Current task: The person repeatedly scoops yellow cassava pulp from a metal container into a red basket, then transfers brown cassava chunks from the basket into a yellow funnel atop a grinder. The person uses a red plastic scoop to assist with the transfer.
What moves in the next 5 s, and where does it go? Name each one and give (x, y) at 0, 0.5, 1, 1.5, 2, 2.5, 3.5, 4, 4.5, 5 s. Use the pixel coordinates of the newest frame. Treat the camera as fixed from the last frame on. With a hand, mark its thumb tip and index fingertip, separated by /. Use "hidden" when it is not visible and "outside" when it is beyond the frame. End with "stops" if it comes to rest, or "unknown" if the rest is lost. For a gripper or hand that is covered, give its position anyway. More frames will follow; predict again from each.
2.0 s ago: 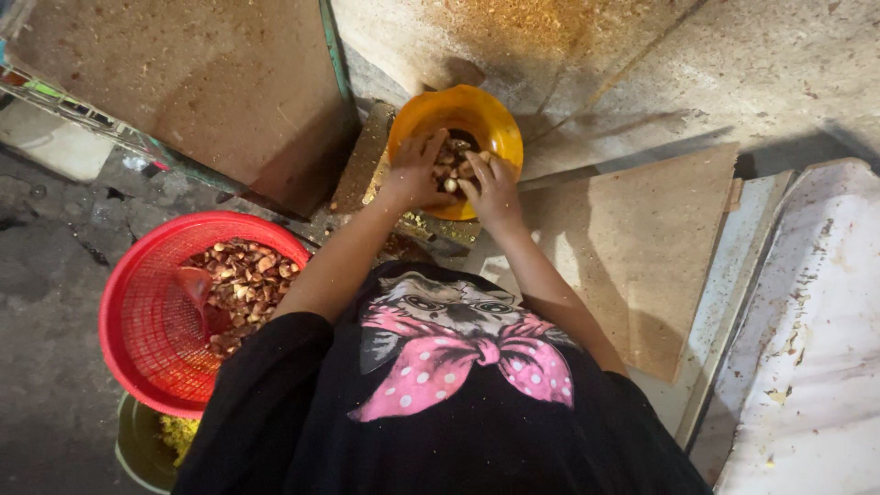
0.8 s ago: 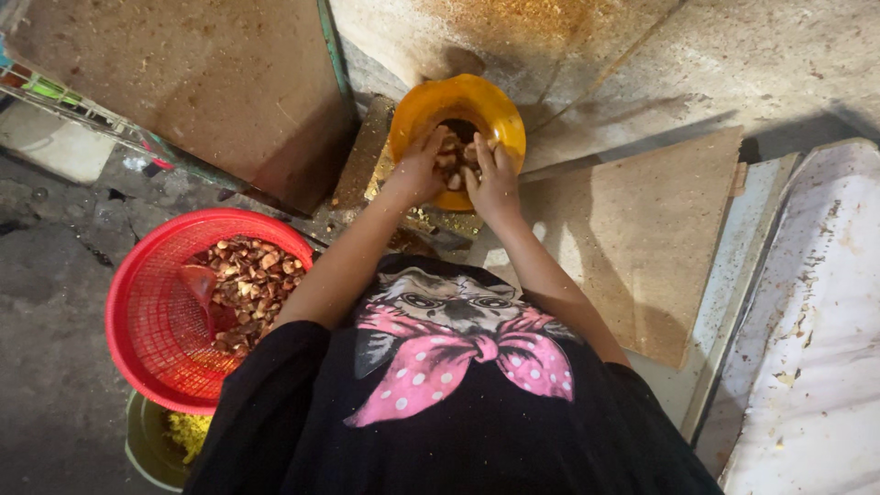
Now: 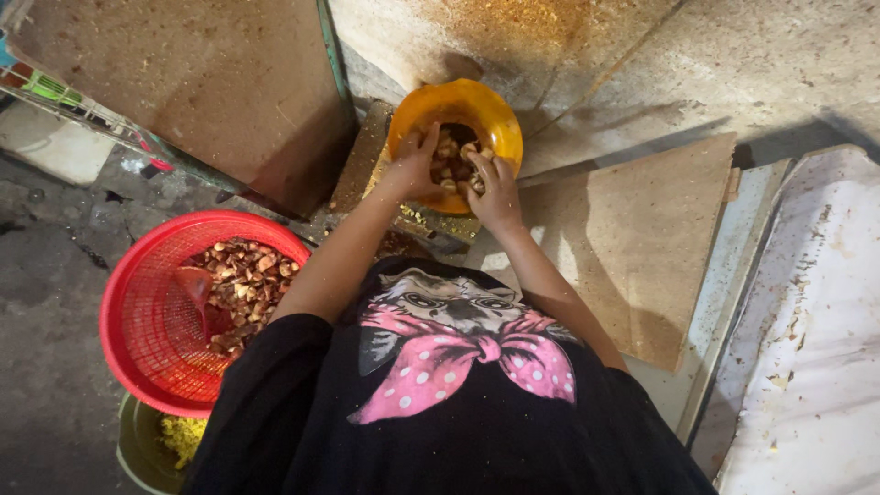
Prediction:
left hand: (445, 191)/(432, 121) (449, 181)/(426, 123) (447, 179)/(439, 141) (447, 185)/(432, 128) (444, 182)/(423, 126) (442, 186)/(422, 129) (442, 179)/(428, 129) (450, 184)/(427, 127) (445, 176)/(421, 124) (438, 162)/(434, 122)
right hand: (467, 187)/(472, 154) (466, 190)/(464, 158) (466, 188)/(465, 169) (464, 189)/(463, 170) (468, 186)/(461, 156) (482, 196)/(466, 150) (468, 187)/(463, 147) (468, 180)/(470, 147) (477, 181)/(468, 145) (464, 183)/(464, 154)

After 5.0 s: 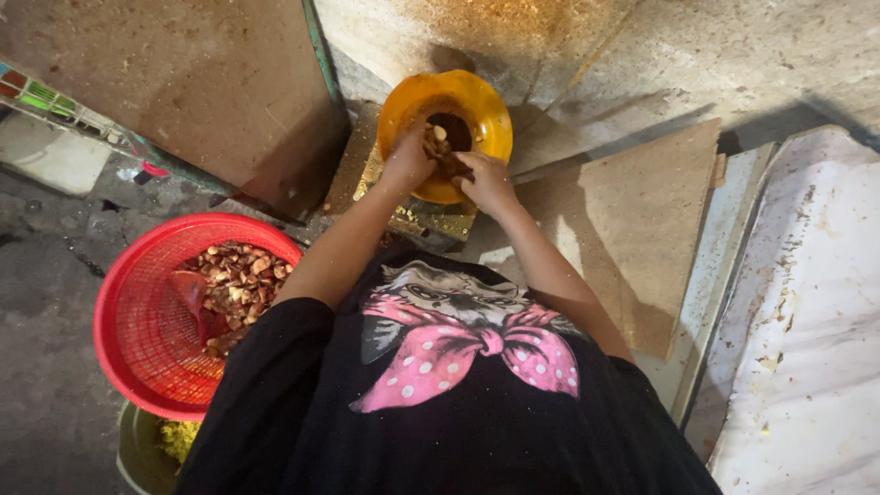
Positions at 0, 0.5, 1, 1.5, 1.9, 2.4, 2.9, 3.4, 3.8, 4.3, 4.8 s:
handful of brown cassava chunks: hidden hidden hidden hidden hidden hidden hidden (226, 296) (191, 288) (188, 264) (309, 172)
left hand: (431, 161)/(425, 122) (418, 144)/(412, 111) (419, 167)/(412, 125) (393, 152)/(383, 123) (226, 191)/(197, 179) (221, 311)/(233, 324) (200, 265)/(186, 253) (210, 274)/(206, 269) (192, 283)/(175, 276) (196, 262)/(184, 250) (318, 171)/(304, 152)
right hand: (456, 180)/(455, 152) (450, 154)/(456, 134) (426, 154)/(433, 136) (483, 123)/(476, 117) (503, 125)/(496, 126) (327, 226)/(328, 236) (275, 279)/(264, 299) (250, 271)/(235, 287) (220, 277)/(206, 282) (210, 245)/(198, 249) (334, 157)/(318, 158)

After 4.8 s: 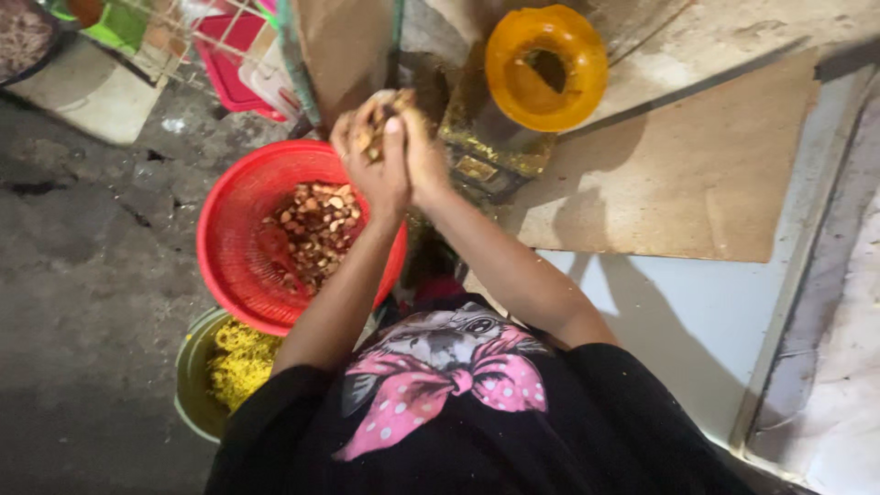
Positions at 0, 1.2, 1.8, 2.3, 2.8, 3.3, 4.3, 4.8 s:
handful of brown cassava chunks: (382, 127) (548, 75) (554, 86) (556, 95) (547, 105) (551, 98) stops
left hand: (395, 124)/(378, 104) (557, 71)/(541, 47) (546, 81)/(541, 59) (550, 103)/(547, 65) (535, 145)/(541, 61) (532, 114)/(538, 52) (532, 110)/(526, 65) (525, 105)/(534, 68)
right hand: (407, 107)/(387, 109) (552, 92)/(564, 67) (557, 111)/(573, 79) (550, 132)/(575, 89) (549, 127)/(567, 88) (545, 135)/(571, 72) (553, 120)/(566, 76) (557, 115)/(557, 83)

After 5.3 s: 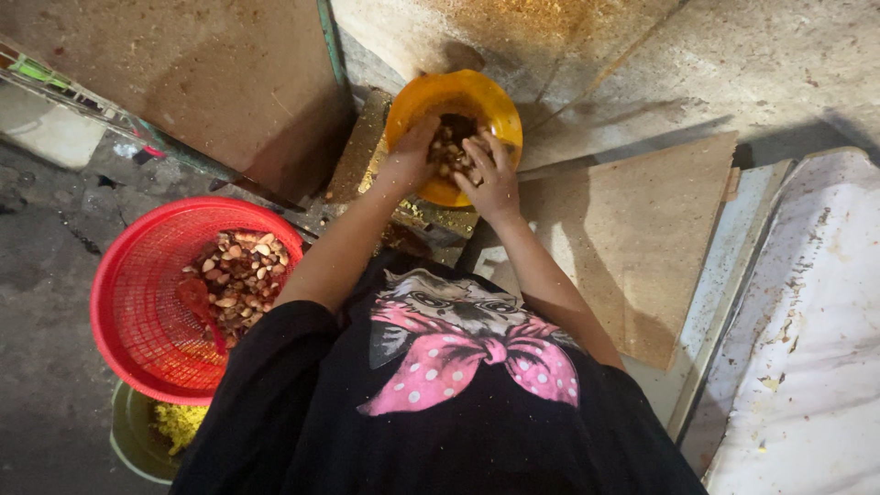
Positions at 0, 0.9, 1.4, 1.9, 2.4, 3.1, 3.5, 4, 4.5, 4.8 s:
left hand: (438, 161)/(435, 114) (434, 180)/(427, 118) (437, 172)/(426, 117) (453, 160)/(442, 107) (446, 174)/(442, 144) (440, 169)/(425, 140) (441, 177)/(429, 140) (459, 157)/(446, 129) (416, 128)/(418, 113) (435, 182)/(441, 161)
right hand: (457, 176)/(465, 141) (462, 179)/(460, 148) (460, 183)/(459, 146) (458, 178)/(467, 143) (465, 163)/(466, 132) (468, 191)/(451, 174) (467, 173)/(474, 146) (476, 158)/(471, 127) (492, 132)/(493, 107) (480, 143)/(467, 123)

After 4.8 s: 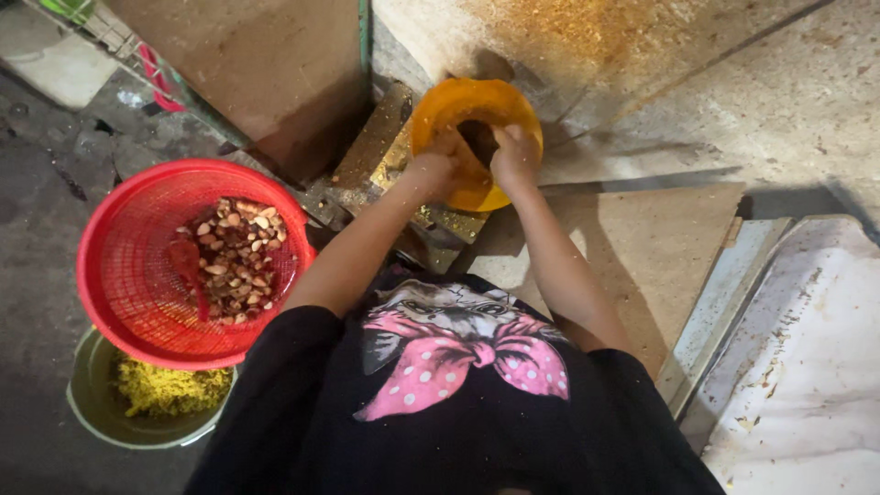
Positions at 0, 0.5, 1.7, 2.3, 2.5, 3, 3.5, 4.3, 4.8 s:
yellow plastic funnel: (476, 143) (476, 143) (476, 143) (476, 143) (476, 143) (476, 143) (454, 171) (424, 124) (401, 123)
red plastic scoop: (184, 260) hidden (184, 226) (174, 229) (168, 218) (433, 138) (562, 188) (478, 181) (507, 203)
left hand: (452, 180)/(461, 159) (211, 182)/(197, 156) (206, 273)/(200, 264) (208, 264)/(195, 272) (192, 274)/(188, 268) (406, 228)/(412, 209) (445, 252)/(475, 180) (433, 187)/(450, 123) (411, 204)/(428, 135)
right hand: (504, 148)/(494, 126) (497, 148)/(501, 133) (472, 185)/(488, 162) (467, 197)/(480, 181) (477, 175)/(481, 162) (495, 155)/(493, 161) (539, 227)/(530, 216) (497, 217)/(502, 196) (472, 182)/(480, 185)

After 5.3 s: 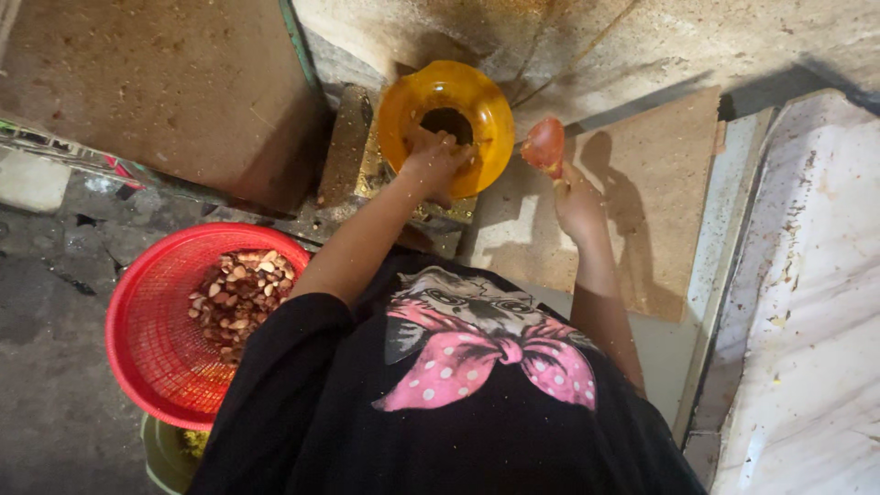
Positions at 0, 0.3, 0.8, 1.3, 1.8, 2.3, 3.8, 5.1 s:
yellow plastic funnel: (445, 129) (446, 125) (451, 88) (439, 73) (438, 72) (436, 71) (437, 65) (430, 56)
red plastic scoop: (545, 144) (544, 145) (536, 129) hidden hidden hidden (431, 130) (417, 149)
left hand: (444, 206)/(472, 147) (443, 206)/(467, 154) (438, 139)/(454, 120) (429, 118)/(442, 98) (430, 121)/(442, 100) (431, 122)/(445, 99) (424, 116)/(431, 92) (426, 112)/(435, 89)
right hand: (560, 179)/(561, 160) (556, 185)/(560, 166) (539, 173)/(540, 157) (428, 119)/(434, 97) (469, 145)/(469, 142) (481, 131)/(472, 109) (460, 160)/(461, 151) (426, 138)/(415, 109)

